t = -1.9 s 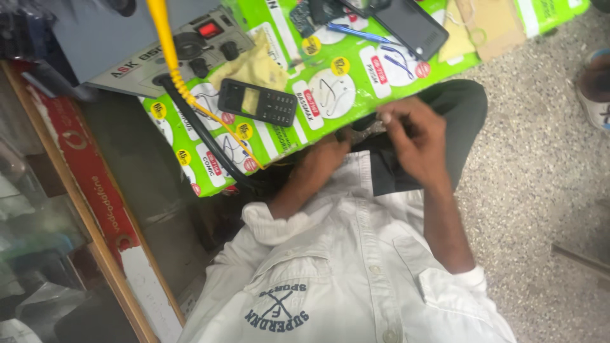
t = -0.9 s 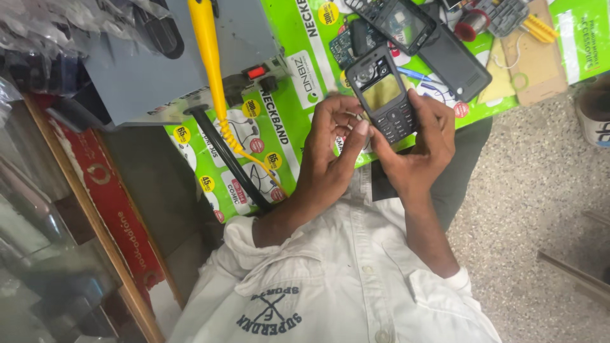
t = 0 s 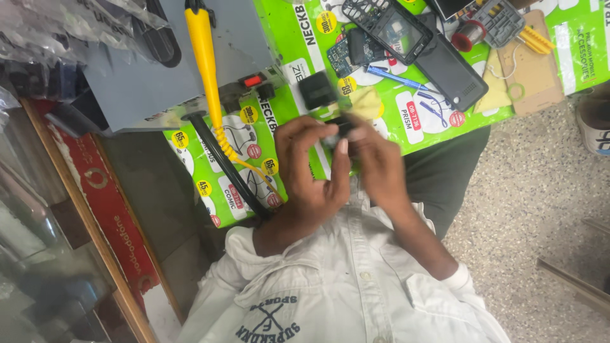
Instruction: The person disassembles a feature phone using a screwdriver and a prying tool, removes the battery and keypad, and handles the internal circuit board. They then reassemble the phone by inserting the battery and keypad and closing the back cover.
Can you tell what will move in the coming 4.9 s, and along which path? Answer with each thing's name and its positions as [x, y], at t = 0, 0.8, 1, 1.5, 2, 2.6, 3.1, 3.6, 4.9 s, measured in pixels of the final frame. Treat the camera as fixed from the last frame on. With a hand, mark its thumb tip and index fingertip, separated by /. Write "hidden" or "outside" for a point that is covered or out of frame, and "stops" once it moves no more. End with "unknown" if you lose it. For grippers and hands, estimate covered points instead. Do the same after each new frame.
black empty phone shell: [326, 103] [287, 127] [282, 117] [268, 136] stops
black phone front housing with keypad holes: [387, 25] [346, 87] [336, 94] [333, 93] [333, 93] [333, 93] [333, 93] [333, 93] [334, 99]
blue phone circuit board: [349, 54] [349, 54] [349, 54] [349, 54] [349, 54] [349, 54] [359, 45] [442, 94] [495, 119]
black phone rear inner frame: [372, 46] [372, 46] [372, 46] [430, 29] [346, 61] [392, 104] [412, 107] stops
yellow cleaning cloth: [367, 110] [367, 110] [367, 110] [367, 110] [367, 110] [367, 110] [367, 110] [367, 110] [295, 112]
left hand: [342, 141]/[329, 126] [368, 147]/[349, 116] [342, 143]/[315, 121] [381, 168]/[375, 141] [432, 263]/[429, 250] [408, 225]/[417, 218] [429, 216]/[425, 196] [417, 201]/[423, 168] [374, 140]/[344, 110]
right hand: [364, 132]/[356, 115] [377, 108]/[384, 78] [373, 118]/[379, 86] [442, 12]/outside [372, 89]/[371, 76] [425, 91]/[442, 67] [381, 61]/[373, 37] [442, 120]/[445, 127] [507, 115]/[538, 91]

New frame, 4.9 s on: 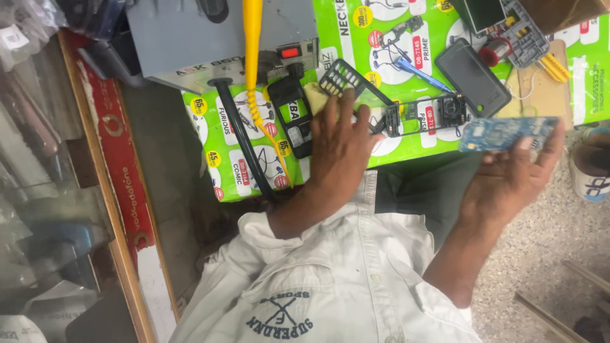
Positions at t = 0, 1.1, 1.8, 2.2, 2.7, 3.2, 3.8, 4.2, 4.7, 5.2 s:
black phone front housing with keypad holes: [356, 93] [364, 95] [383, 81] [404, 109] [417, 114] [422, 130] [422, 129] [407, 133] [396, 140] [393, 135]
blue phone circuit board: [508, 134] [468, 119] [425, 134] [435, 126] [434, 132] [424, 128] [421, 126] [406, 134] [394, 142] [391, 137]
yellow cleaning cloth: [319, 97] [336, 74] stops
left hand: [386, 141]/[362, 107] [363, 146]/[351, 125] [372, 129]/[324, 93] [390, 146]/[370, 89] [385, 156]/[390, 103] [396, 162]/[395, 108] [395, 160]/[391, 110] [397, 147]/[382, 106] [386, 137]/[386, 126] [386, 136]/[380, 119]
right hand: [517, 136]/[548, 119] [482, 123]/[523, 114] [435, 167]/[446, 173] [445, 141]/[486, 130] [457, 130]/[490, 114] [448, 127]/[478, 110] [437, 126]/[474, 109] [423, 134]/[455, 103] [423, 135]/[427, 124] [406, 132]/[422, 117]

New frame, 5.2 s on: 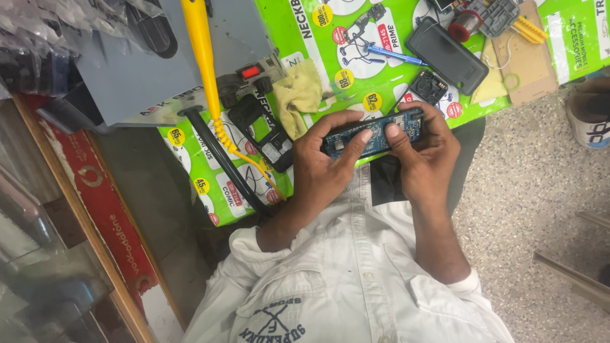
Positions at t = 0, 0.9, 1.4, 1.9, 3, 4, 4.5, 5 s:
black phone front housing with keypad holes: [373, 134] [358, 130] [323, 121] [323, 121] [344, 127] [356, 138] [365, 141] [356, 155]
blue phone circuit board: [373, 134] [358, 130] [323, 121] [323, 121] [350, 130] [359, 139] [368, 143] hidden
black phone rear inner frame: [416, 101] [416, 101] [408, 112] [431, 117] [340, 125] [354, 137] [364, 140] [354, 158]
left hand: [367, 134]/[358, 118] [354, 126]/[330, 101] [332, 117]/[326, 102] [330, 121]/[316, 95] [338, 119]/[342, 99] [342, 125]/[339, 102] [342, 130]/[347, 113] [303, 121]/[336, 124]
right hand: [388, 126]/[401, 107] [386, 144]/[389, 129] [382, 153]/[400, 135] [458, 139]/[461, 138] [350, 171]/[371, 148] [380, 162]/[389, 140] [394, 159]/[404, 144] [388, 169]/[398, 168]

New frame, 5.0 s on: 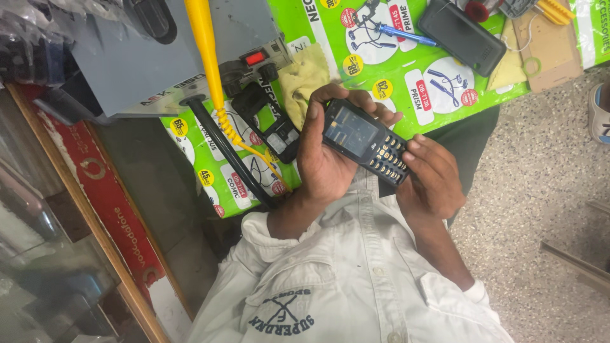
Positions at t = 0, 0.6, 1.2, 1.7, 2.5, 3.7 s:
black empty phone shell: [268, 121] [268, 121] [268, 121] [268, 121] [268, 121] [315, 102]
black phone front housing with keypad holes: [367, 142] [388, 137] [380, 131] [368, 126] [463, 53] outside
blue phone circuit board: hidden hidden hidden [367, 122] hidden [399, 2]
black phone rear inner frame: [365, 145] [388, 133] [381, 129] [368, 126] [463, 53] outside
yellow cleaning cloth: [304, 80] [304, 80] [304, 80] [304, 80] [304, 80] [353, 75]
left hand: [311, 106]/[345, 109] [362, 120]/[360, 111] [353, 118]/[351, 110] [325, 99]/[337, 62] [388, 158]/[371, 121] [332, 120]/[322, 96]
right hand: [399, 157]/[409, 155] [423, 154]/[421, 129] [421, 144]/[416, 126] [382, 160]/[392, 146] [418, 110]/[452, 95] [345, 126]/[357, 88]

